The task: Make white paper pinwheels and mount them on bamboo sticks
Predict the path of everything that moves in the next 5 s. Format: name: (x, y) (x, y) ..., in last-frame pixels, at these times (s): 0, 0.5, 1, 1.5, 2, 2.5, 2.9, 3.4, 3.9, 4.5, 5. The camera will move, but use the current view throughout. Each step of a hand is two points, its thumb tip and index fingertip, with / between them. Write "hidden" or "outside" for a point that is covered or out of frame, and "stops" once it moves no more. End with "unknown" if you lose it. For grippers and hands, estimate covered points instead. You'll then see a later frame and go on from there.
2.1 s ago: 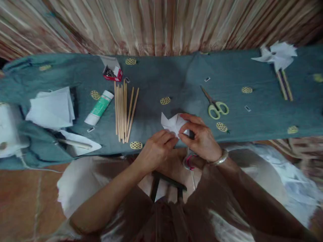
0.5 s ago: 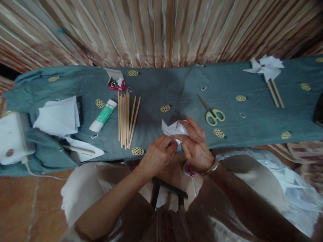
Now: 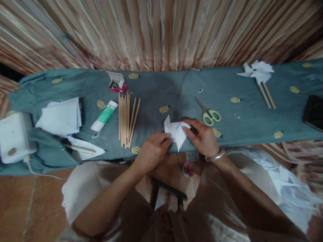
left hand: (170, 144)/(172, 142) (177, 145)/(176, 142) (174, 145)/(173, 146) (171, 146)/(171, 147) (171, 146)/(171, 145) (175, 150)/(176, 148) (177, 151)/(180, 146) (176, 151)/(179, 148) stops
right hand: (185, 128)/(181, 122) (189, 130)/(187, 129) (192, 133)/(188, 132) (190, 145)/(184, 141) (191, 145)/(184, 142) (184, 142)/(180, 144) (181, 141)/(179, 143) (181, 140)/(180, 142) (180, 140)/(177, 140) (180, 141)/(178, 140) (180, 141)/(176, 139)

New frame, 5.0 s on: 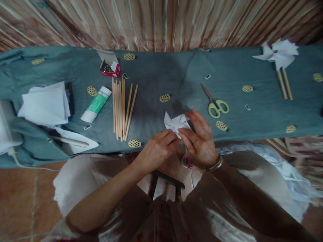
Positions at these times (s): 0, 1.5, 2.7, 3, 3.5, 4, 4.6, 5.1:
left hand: (177, 145)/(180, 142) (179, 143)/(179, 140) (160, 124)/(162, 116) (162, 125)/(162, 111) (172, 138)/(174, 135) (176, 146)/(180, 140) (176, 145)/(179, 142) (177, 146)/(178, 142)
right hand: (182, 135)/(177, 132) (186, 134)/(175, 127) (190, 130)/(181, 119) (184, 129)/(189, 112) (185, 135)/(183, 135) (182, 132)/(180, 135) (181, 132)/(178, 131) (180, 133)/(179, 131)

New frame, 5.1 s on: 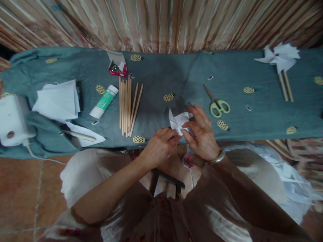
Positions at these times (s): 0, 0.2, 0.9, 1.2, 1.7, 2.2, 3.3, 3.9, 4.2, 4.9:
white paper pinwheel: (179, 122) (179, 122) (179, 122) (179, 122) (179, 122) (180, 124) (177, 122) (179, 121) (176, 119) (163, 115)
left hand: (179, 142)/(180, 139) (179, 142)/(180, 140) (179, 143)/(179, 141) (180, 143)/(179, 140) (180, 142)/(180, 141) (177, 138)/(180, 138) (171, 124)/(165, 114) (174, 118)/(174, 120) (174, 119)/(173, 114) (164, 117)/(156, 102)
right hand: (183, 130)/(181, 128) (183, 130)/(181, 128) (183, 131)/(180, 127) (182, 131)/(180, 126) (183, 131)/(178, 128) (184, 135)/(178, 130) (182, 128)/(176, 129) (184, 125)/(179, 127) (180, 127)/(175, 125) (157, 139)/(158, 120)

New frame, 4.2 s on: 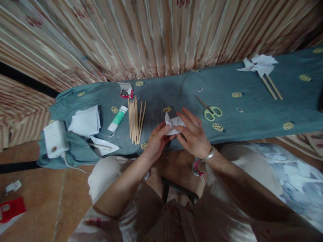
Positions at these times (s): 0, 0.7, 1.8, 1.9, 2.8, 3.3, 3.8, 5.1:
white paper pinwheel: (174, 126) (162, 123) (158, 121) (159, 122) (159, 124) (158, 124) (156, 123) (73, 105)
left hand: (171, 125)/(171, 122) (163, 125)/(157, 114) (156, 124)/(149, 109) (157, 124)/(149, 109) (159, 127)/(151, 111) (157, 126)/(151, 112) (156, 126)/(150, 113) (75, 107)/(67, 104)
right hand: (179, 132)/(174, 130) (159, 141)/(159, 127) (155, 122)/(160, 110) (154, 123)/(161, 110) (156, 125)/(160, 116) (155, 126)/(160, 115) (152, 126)/(154, 120) (137, 106)/(134, 108)

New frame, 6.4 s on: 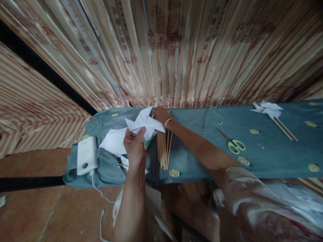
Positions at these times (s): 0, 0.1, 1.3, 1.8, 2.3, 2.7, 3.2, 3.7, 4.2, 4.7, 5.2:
white paper pinwheel: (144, 124) (144, 124) (184, 137) (185, 138) (193, 142) (196, 144) stops
left hand: (147, 127)/(139, 124) (147, 127)/(139, 125) (185, 139)/(179, 134) (186, 140)/(181, 135) (195, 145)/(189, 134) (198, 147)/(194, 137) (197, 147)/(193, 137) (197, 147)/(193, 136) (196, 147)/(193, 135) (197, 149)/(193, 136) (201, 148)/(193, 135)
right hand: (155, 118)/(153, 118) (154, 117)/(154, 118) (202, 150)/(200, 153) (202, 149)/(201, 151) (199, 151)/(200, 152) stops

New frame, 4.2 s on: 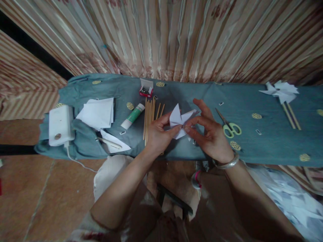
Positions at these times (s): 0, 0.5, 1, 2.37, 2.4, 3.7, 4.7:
left hand: (183, 127)/(182, 112) (183, 128)/(182, 113) (188, 128)/(182, 112) (188, 128)/(182, 124) stops
right hand: (185, 128)/(186, 129) (185, 128)/(186, 129) (184, 129)/(185, 131) (184, 129)/(182, 123) (184, 129)/(182, 123) (184, 129)/(183, 125) (183, 130)/(181, 126)

